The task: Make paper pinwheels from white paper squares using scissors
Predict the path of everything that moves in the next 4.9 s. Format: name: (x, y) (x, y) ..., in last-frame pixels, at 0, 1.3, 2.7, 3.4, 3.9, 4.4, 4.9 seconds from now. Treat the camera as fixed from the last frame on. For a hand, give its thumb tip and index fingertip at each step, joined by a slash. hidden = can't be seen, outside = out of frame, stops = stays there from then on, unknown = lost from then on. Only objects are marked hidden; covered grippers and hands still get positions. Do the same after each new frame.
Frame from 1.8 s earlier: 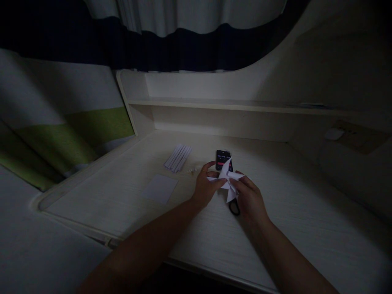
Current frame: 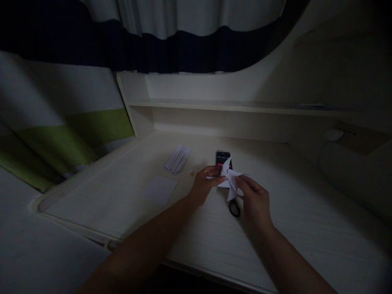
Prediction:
white paper pinwheel head: (229, 178) (232, 195) (231, 192) (233, 188) (221, 175) (217, 176) (220, 177)
left hand: (227, 179)/(223, 169) (231, 190)/(229, 178) (228, 197)/(229, 195) (228, 185)/(221, 170) (220, 177)/(211, 167) (220, 180)/(211, 171) (223, 183)/(214, 172)
right hand: (237, 179)/(236, 177) (232, 191)/(233, 186) (234, 189)/(236, 184) (237, 185)/(240, 181) (244, 176)/(243, 173) (225, 183)/(226, 181) (224, 184)/(226, 183)

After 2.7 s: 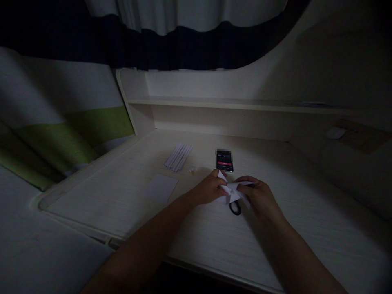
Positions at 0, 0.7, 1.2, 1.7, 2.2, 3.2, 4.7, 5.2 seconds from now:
white paper pinwheel head: (232, 190) (234, 186) (222, 173) (218, 173) (221, 175) (236, 177) (238, 175) (246, 172)
left hand: (229, 195)/(230, 193) (229, 183)/(221, 168) (221, 175)/(212, 165) (221, 177)/(211, 169) (224, 181)/(215, 170) (206, 166)/(209, 163) (199, 137)/(199, 134) (207, 142)/(206, 136)
right hand: (235, 187)/(237, 182) (238, 183)/(242, 179) (245, 173)/(244, 171) (226, 181)/(227, 179) (225, 182)/(227, 181) (243, 179)/(244, 177) (246, 176)/(245, 175) (252, 174)/(251, 174)

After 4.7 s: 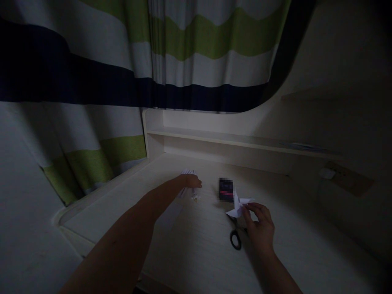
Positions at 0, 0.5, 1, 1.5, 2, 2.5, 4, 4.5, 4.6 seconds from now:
white paper pinwheel head: (238, 207) (245, 205) (252, 204) (252, 206) (244, 212) (245, 210) stops
rolled white paper stick: hidden (207, 174) (205, 217) (210, 218) (216, 228) (218, 227) stops
left hand: (205, 168)/(205, 165) (212, 175)/(211, 169) (208, 188)/(216, 187) (220, 198)/(223, 199) (230, 208)/(233, 200) (231, 211)/(235, 203) stops
right hand: (245, 209)/(245, 208) (250, 207)/(250, 208) (257, 207)/(259, 206) (254, 212)/(257, 212) (248, 217)/(249, 215) stops

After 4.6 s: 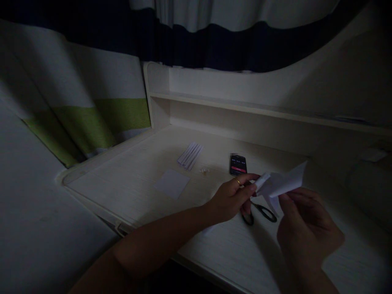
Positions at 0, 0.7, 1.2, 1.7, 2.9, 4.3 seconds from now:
white paper pinwheel head: (282, 185) (279, 187) (278, 191) (274, 189) (252, 143) (251, 145)
rolled white paper stick: (237, 203) (238, 203) (237, 204) (237, 203) (240, 184) (241, 177)
left hand: (257, 187)/(261, 179) (260, 193)/(265, 183) (262, 195)/(266, 185) (261, 192)/(263, 184) (244, 176)/(245, 174) (243, 186)/(241, 183)
right hand: (282, 193)/(286, 196) (280, 195)/(285, 198) (280, 199)/(286, 200) (280, 197)/(284, 195) (237, 192)/(231, 188) (236, 192)/(235, 195)

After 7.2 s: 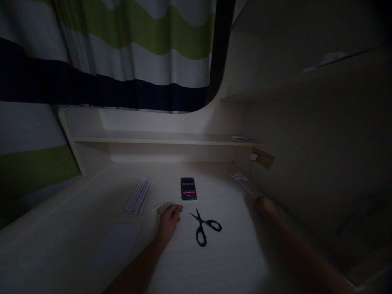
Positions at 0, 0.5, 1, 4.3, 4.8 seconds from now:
left hand: (181, 207)/(183, 209) (181, 207)/(183, 210) (180, 206)/(182, 209) (139, 232)/(143, 231) (133, 235)/(134, 234)

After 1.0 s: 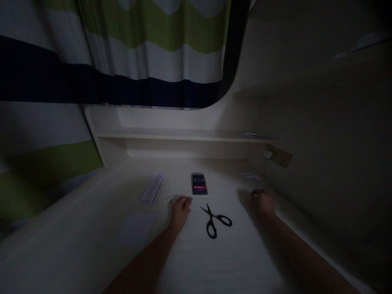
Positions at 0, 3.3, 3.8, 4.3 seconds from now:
left hand: (191, 198)/(192, 202) (154, 219)/(157, 218) (149, 221)/(150, 220) (148, 222)/(149, 221)

